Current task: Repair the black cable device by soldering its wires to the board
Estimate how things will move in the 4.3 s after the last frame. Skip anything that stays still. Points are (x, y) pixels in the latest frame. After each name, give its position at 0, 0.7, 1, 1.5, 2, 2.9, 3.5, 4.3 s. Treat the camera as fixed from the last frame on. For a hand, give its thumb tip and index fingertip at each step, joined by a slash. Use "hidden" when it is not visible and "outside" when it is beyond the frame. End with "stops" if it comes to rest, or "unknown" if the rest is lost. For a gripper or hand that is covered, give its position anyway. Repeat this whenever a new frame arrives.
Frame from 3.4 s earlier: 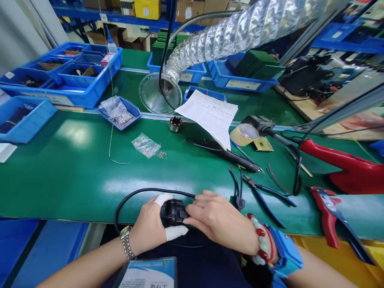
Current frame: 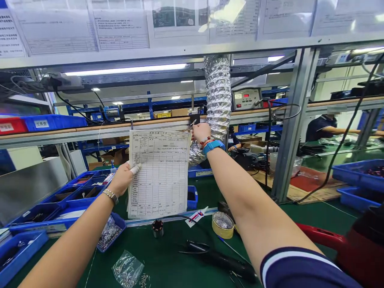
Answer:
printed paper forms: (159, 171) (178, 138) (182, 136) (186, 166) stops
black electric screwdriver: (221, 259) (221, 259) (221, 259) (221, 259) (221, 259) (221, 259) (221, 259) (215, 250)
small metal hook: (193, 122) (189, 130) (194, 125) hidden hidden hidden hidden hidden
left hand: (144, 164)/(145, 160) (168, 136)/(166, 134) (168, 142)/(164, 134) outside outside outside outside outside
right hand: (189, 123)/(189, 125) (188, 133)/(185, 139) (185, 132)/(185, 137) outside outside outside outside (208, 258)/(208, 238)

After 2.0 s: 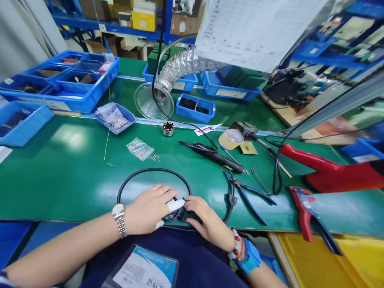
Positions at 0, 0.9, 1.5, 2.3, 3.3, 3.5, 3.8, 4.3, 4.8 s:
round black device housing: (173, 211) (159, 208) (152, 203) (157, 208) (145, 200) (142, 198) (147, 190) stops
black power cable: (153, 169) (145, 173) (148, 173) (154, 174) stops
black electric screwdriver: (219, 158) (219, 158) (219, 158) (220, 148) (220, 194) (219, 199) (222, 197) (223, 200) (227, 204)
left hand: (162, 221)/(183, 206) (168, 225)/(165, 192) (166, 214)/(168, 199) (164, 214)/(167, 201) (166, 218)/(168, 206) (165, 219)/(168, 203) (144, 169)/(147, 170) (157, 157)/(158, 160) (158, 156)/(157, 157)
right hand: (189, 220)/(185, 213) (172, 208)/(166, 204) (167, 207)/(164, 203) (213, 152)/(217, 140) (216, 195)/(206, 170) (207, 207)/(204, 173) (211, 206)/(208, 168) (212, 207)/(213, 173) (223, 195)/(215, 180)

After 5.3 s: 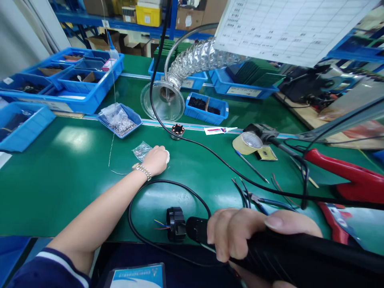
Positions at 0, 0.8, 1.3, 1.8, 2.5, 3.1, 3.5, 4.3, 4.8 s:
round black device housing: (176, 224) (176, 224) (176, 224) (176, 224) (176, 224) (176, 224) (176, 224) (160, 237) (153, 237)
tiny silver screw: hidden hidden hidden hidden (157, 170) (159, 176) (170, 218) (179, 232) (179, 236)
left hand: (163, 160)/(165, 162) (166, 163)/(166, 166) (165, 164)/(164, 167) (165, 162)/(164, 167) (154, 175)/(159, 168) (156, 176)/(158, 174) (170, 217)/(167, 217) (178, 238)/(179, 240) (178, 236)/(177, 237)
right hand: outside/(284, 229) outside/(276, 233) outside/(280, 235) outside/(282, 238) unknown

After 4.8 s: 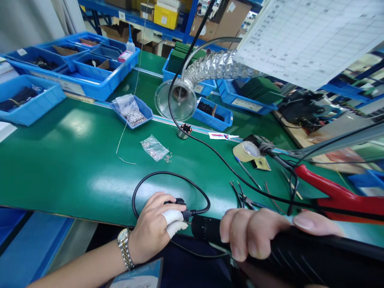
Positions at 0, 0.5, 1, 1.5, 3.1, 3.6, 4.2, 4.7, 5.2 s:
round black device housing: (176, 210) (176, 212) (173, 212) (172, 213) (172, 219) stops
black electric screwdriver: (288, 250) (268, 252) (240, 249) (220, 248) (211, 239) (222, 237) (233, 234) (210, 232) (231, 222)
left hand: (185, 221)/(183, 222) (184, 223)/(184, 222) (183, 224)/(184, 222) (181, 223)/(185, 221) (186, 233)/(187, 211) (185, 229)/(187, 212) (185, 230)/(188, 210) (185, 231)/(188, 212) (184, 232)/(186, 208)
right hand: (294, 283)/(275, 238) (281, 243)/(247, 273) (272, 256)/(234, 279) (243, 254)/(212, 276) (235, 242)/(215, 267) unknown

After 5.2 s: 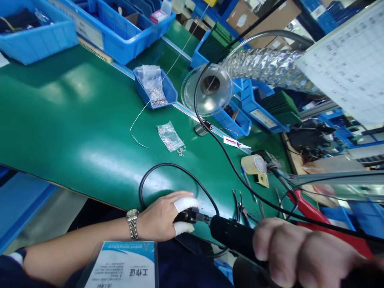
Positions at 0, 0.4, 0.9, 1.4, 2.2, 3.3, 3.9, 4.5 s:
round black device housing: (187, 214) (194, 213) (215, 205) (215, 205) (202, 208) (200, 207) (196, 212) (194, 213)
black electric screwdriver: (299, 252) (337, 252) (339, 244) (341, 244) (366, 254) (351, 247) (332, 235) (317, 243)
left hand: (192, 230)/(199, 207) (192, 230)/(199, 202) (186, 151)/(181, 153) (185, 153)/(182, 155) (202, 207)/(205, 207) (203, 217)/(205, 211) (193, 226)/(204, 215) (192, 226)/(203, 218)

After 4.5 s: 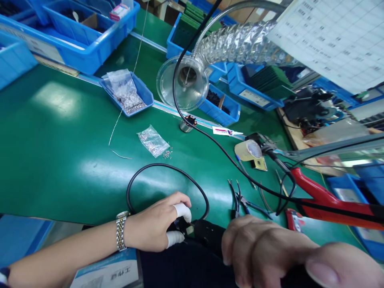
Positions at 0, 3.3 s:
round black device housing: (179, 226) (175, 216)
black electric screwdriver: (282, 268) (286, 258)
left hand: (181, 238)/(190, 228) (181, 228)/(190, 204)
right hand: outside outside/(307, 287)

